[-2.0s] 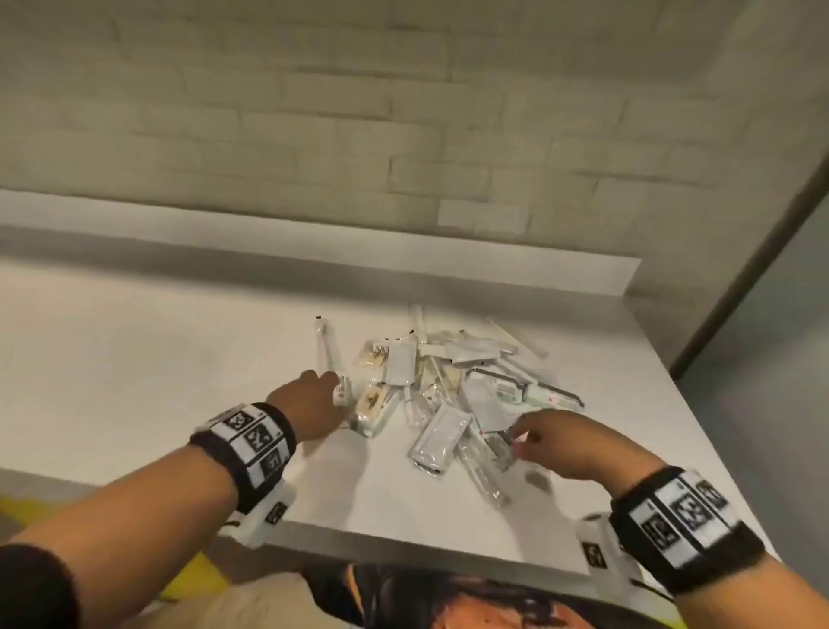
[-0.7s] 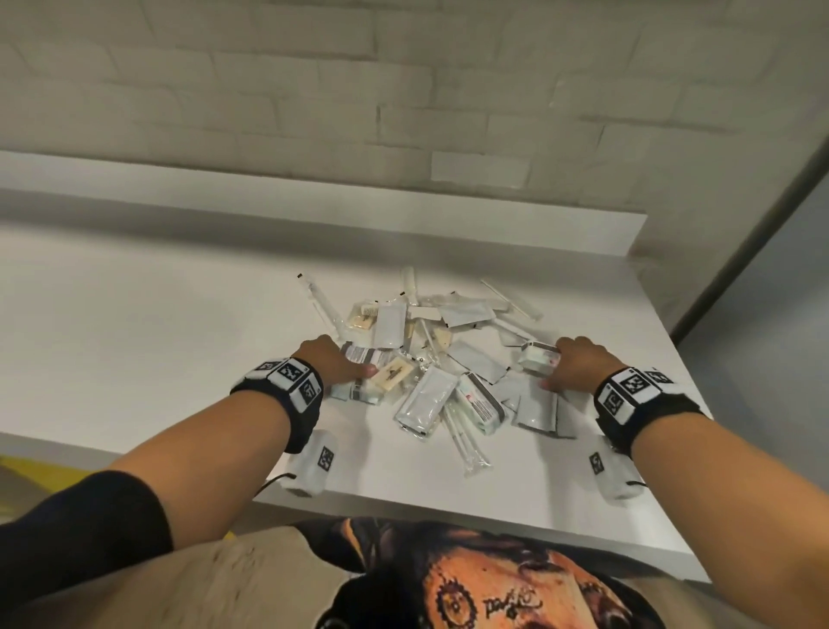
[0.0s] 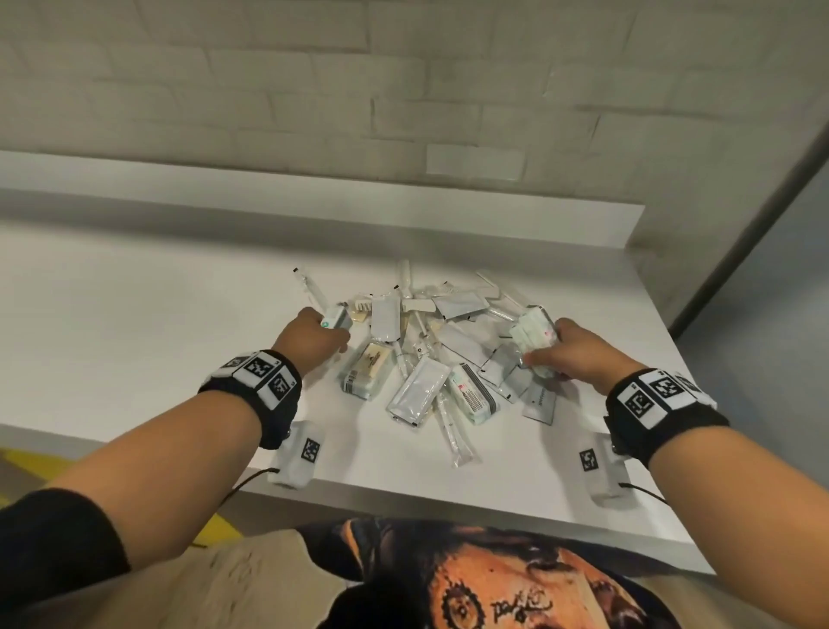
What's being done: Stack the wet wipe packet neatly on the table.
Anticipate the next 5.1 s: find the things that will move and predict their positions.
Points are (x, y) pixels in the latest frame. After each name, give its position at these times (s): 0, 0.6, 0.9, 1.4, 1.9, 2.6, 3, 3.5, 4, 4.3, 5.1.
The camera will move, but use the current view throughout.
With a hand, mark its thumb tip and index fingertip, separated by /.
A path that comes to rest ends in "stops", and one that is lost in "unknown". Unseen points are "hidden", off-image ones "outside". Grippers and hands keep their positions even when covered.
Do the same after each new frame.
teal wet wipe packet: (334, 318) (345, 327) (309, 330) (248, 335) (240, 338) (257, 333) (256, 333) (254, 351) (253, 356) (269, 359) (249, 347)
teal wet wipe packet: (367, 370) (367, 370) (379, 354) (276, 325) (273, 325) (302, 317) (305, 334) (299, 323) (281, 330) (284, 329) (272, 324)
teal wet wipe packet: (534, 332) (523, 335) (507, 337) (289, 321) (336, 302) (341, 290) (322, 295) (327, 284) (327, 284) (340, 296) (294, 309)
left hand: (341, 334)/(322, 326) (353, 335)/(328, 333) (380, 371)/(360, 348) (268, 336)/(261, 319) (222, 336)/(251, 313) (238, 298)/(233, 310) (241, 325)/(239, 325) (247, 342)/(278, 337) (249, 343)/(249, 319) (252, 375)/(300, 312) (255, 335)/(263, 307)
right hand: (524, 361)/(541, 338) (515, 366)/(521, 350) (502, 366)/(517, 347) (303, 349)/(310, 323) (361, 322)/(363, 288) (317, 339)/(324, 325) (329, 307)/(315, 289) (306, 343)/(319, 323) (301, 323)/(296, 305) (337, 322)/(358, 281) (299, 305)/(299, 299)

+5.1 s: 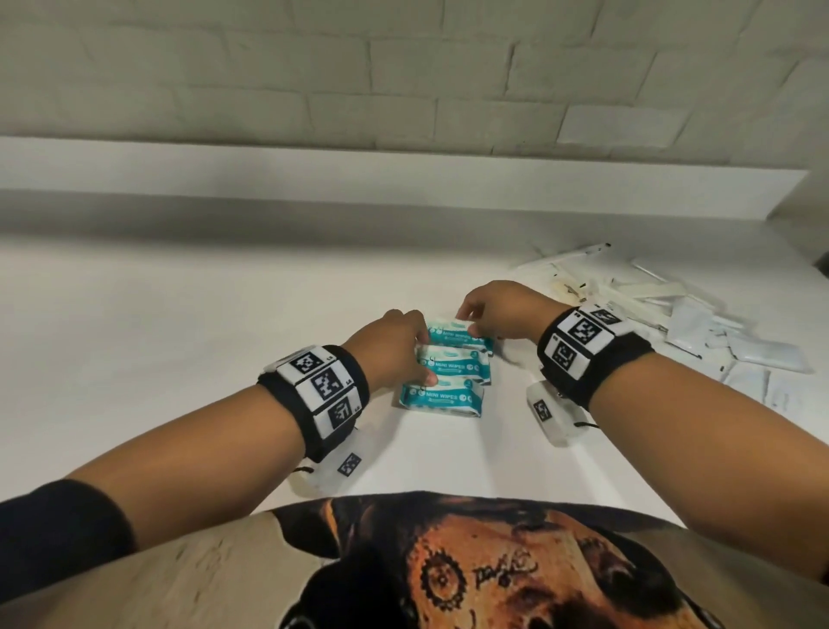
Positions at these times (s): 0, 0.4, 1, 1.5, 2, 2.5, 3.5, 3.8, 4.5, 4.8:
teal wet wipe packet: hidden (530, 323) (478, 319) (455, 320) (468, 321) stops
teal wet wipe packet: hidden hidden hidden hidden hidden hidden (660, 322) (500, 316) (458, 288) (456, 298)
left hand: (435, 381)/(426, 340) (454, 339)/(456, 322) (436, 338)/(421, 298) (439, 336)/(437, 306) (451, 328)/(458, 321) (459, 342)/(457, 322) stops
right hand: (470, 332)/(461, 322) (525, 340)/(530, 292) (469, 302)/(478, 313) (480, 281)/(462, 279) (589, 296)/(587, 285) (634, 348)/(647, 301) (671, 344)/(687, 324) (521, 292)/(512, 316) (479, 277)/(468, 276) (482, 291)/(460, 290)

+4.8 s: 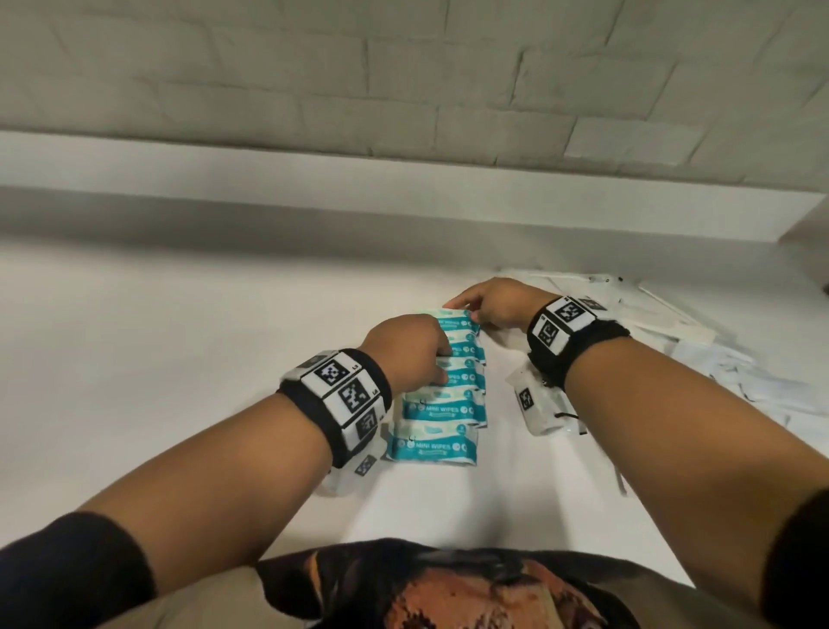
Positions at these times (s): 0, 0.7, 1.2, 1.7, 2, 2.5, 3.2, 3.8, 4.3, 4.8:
teal wet wipe packet: (434, 444) (450, 431) (436, 323) (428, 284) (415, 286) stops
teal wet wipe packet: (442, 407) (464, 398) (446, 300) (437, 264) (420, 265) stops
teal wet wipe packet: (461, 376) (472, 372) (453, 284) (437, 257) (428, 242) (420, 241) stops
teal wet wipe packet: (464, 348) (443, 339) (426, 259) (419, 225) (424, 218) (419, 223) stops
teal wet wipe packet: (452, 320) (440, 313) (425, 242) (417, 208) stops
left hand: (449, 375)/(450, 353) (439, 453)/(475, 357) (420, 337)/(454, 270) (414, 297)/(445, 239) (440, 217)/(407, 195) (399, 188)/(406, 219) (383, 185)/(409, 221) (373, 208)/(419, 229) (375, 207)/(425, 231) (379, 185)/(419, 221)
right hand: (480, 315)/(457, 312) (461, 318)/(447, 307) (458, 246)/(448, 247) (455, 218)/(441, 220) (466, 215)/(459, 214) (454, 204)/(444, 208) (454, 212)/(456, 238) (454, 233)/(439, 245) (439, 292)/(432, 271) (445, 247)/(429, 241)

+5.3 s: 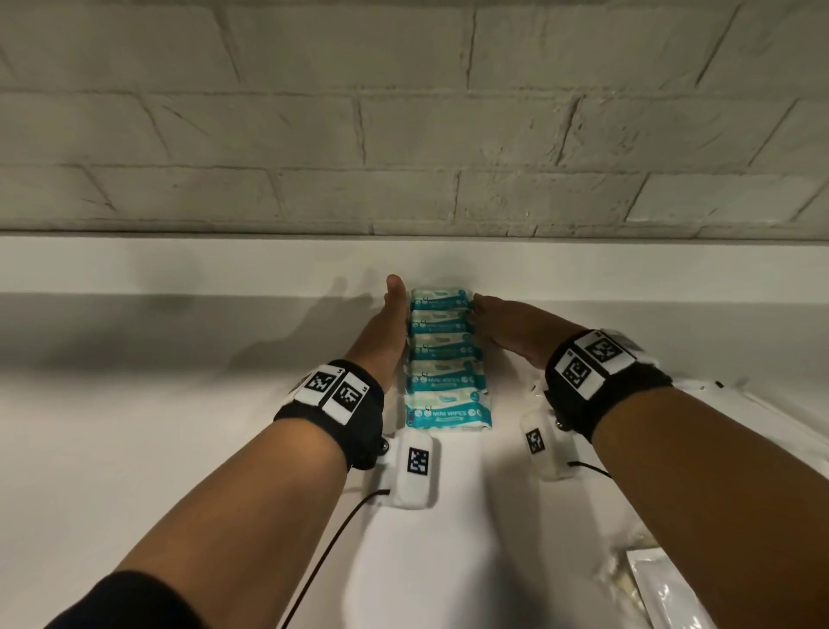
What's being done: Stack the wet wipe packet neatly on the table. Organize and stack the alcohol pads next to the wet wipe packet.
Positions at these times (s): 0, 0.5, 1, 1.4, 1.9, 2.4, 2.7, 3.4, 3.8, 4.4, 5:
teal wet wipe packet: (448, 411) (448, 411) (467, 410) (449, 413) stops
teal wet wipe packet: (446, 377) (457, 380) (469, 378) (448, 381) stops
teal wet wipe packet: (444, 348) (451, 348) (471, 353) (446, 351) stops
left hand: (397, 271)/(448, 315) (479, 365)/(454, 329) (458, 440)/(468, 341) (579, 544)/(562, 440) outside/(697, 609) outside/(679, 613) outside/(684, 598) outside outside outside/(826, 571) outside/(826, 509)
right hand: (473, 324)/(467, 315) (461, 324)/(460, 288) (448, 325)/(448, 303) (675, 454)/(650, 418) outside outside outside outside outside outside/(816, 492) outside

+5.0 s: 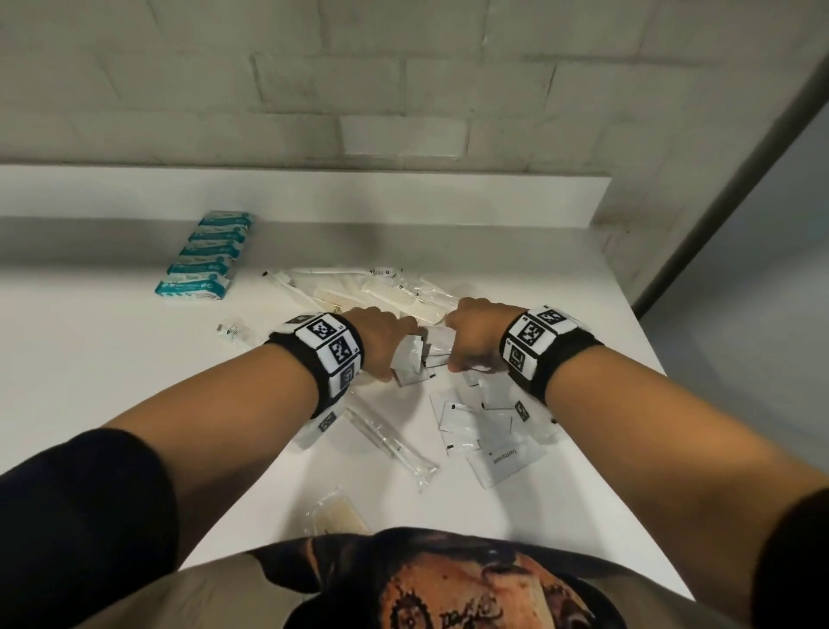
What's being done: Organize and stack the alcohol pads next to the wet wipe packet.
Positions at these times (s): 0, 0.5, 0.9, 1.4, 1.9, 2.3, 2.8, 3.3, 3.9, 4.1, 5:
bunch of white alcohol pads: (408, 355) (414, 360) (397, 346) (261, 285) (252, 306) (261, 289) (231, 299) (196, 300) (217, 271) (214, 263) (230, 269)
bunch of white alcohol pads: (439, 345) (506, 360) (486, 365) (404, 276) (337, 311) (318, 265) (279, 311) (271, 319) (312, 238) (265, 267) (338, 273)
left hand: (394, 379)/(410, 335) (388, 379)/(419, 332) (387, 375)/(381, 349) (258, 303)/(258, 293) (250, 320)/(258, 310) (254, 256)/(299, 260) (271, 311)/(293, 302) (245, 328)/(258, 293) (243, 294)/(254, 278) (256, 286)/(264, 279) (260, 291)/(261, 274)
right hand: (455, 364)/(454, 335) (526, 387)/(517, 346) (504, 387)/(504, 369) (406, 289)/(409, 275) (356, 346)/(325, 302) (306, 295)/(323, 269) (273, 326)/(287, 301) (307, 296)/(256, 281) (314, 269)/(314, 260) (281, 296)/(293, 281) (358, 268)/(343, 259)

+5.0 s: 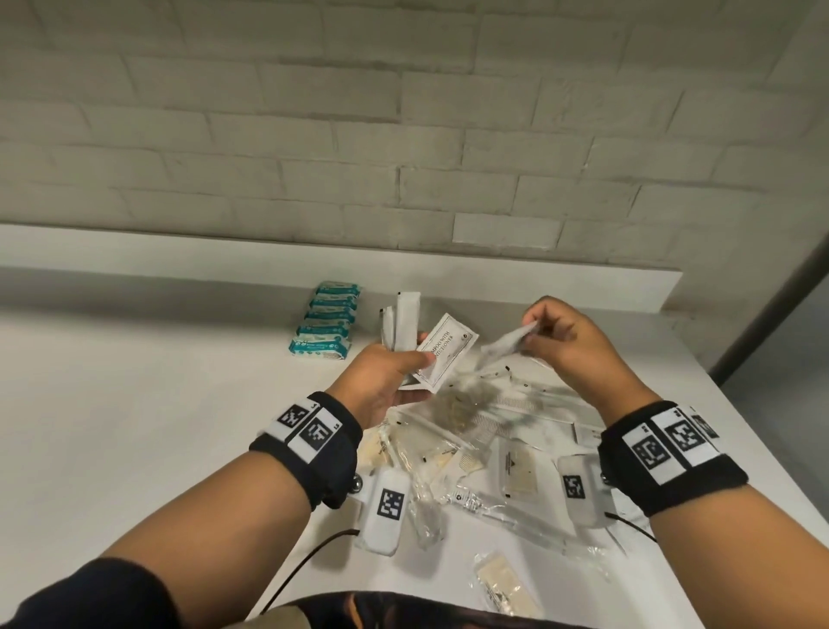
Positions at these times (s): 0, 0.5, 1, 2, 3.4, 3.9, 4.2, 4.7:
bunch of white alcohol pads: (412, 335) (430, 325) (398, 321) (449, 352) (448, 355) (442, 363) (418, 347) (401, 327)
bunch of white alcohol pads: (508, 344) (481, 372) (467, 356) (491, 319) (485, 318) (483, 351) (480, 364) (524, 345)
left hand: (435, 355)/(437, 341) (458, 360)/(466, 352) (420, 327)/(436, 321) (463, 343)/(474, 369) (471, 369)/(483, 367) (465, 379)/(459, 358) (426, 331)/(441, 339) (419, 332)/(408, 318)
right hand: (521, 341)/(520, 333) (461, 350)/(452, 340) (467, 382)/(459, 369) (474, 346)/(471, 323) (475, 329)/(488, 303) (466, 361)/(454, 341) (478, 363)/(469, 349) (510, 356)/(501, 340)

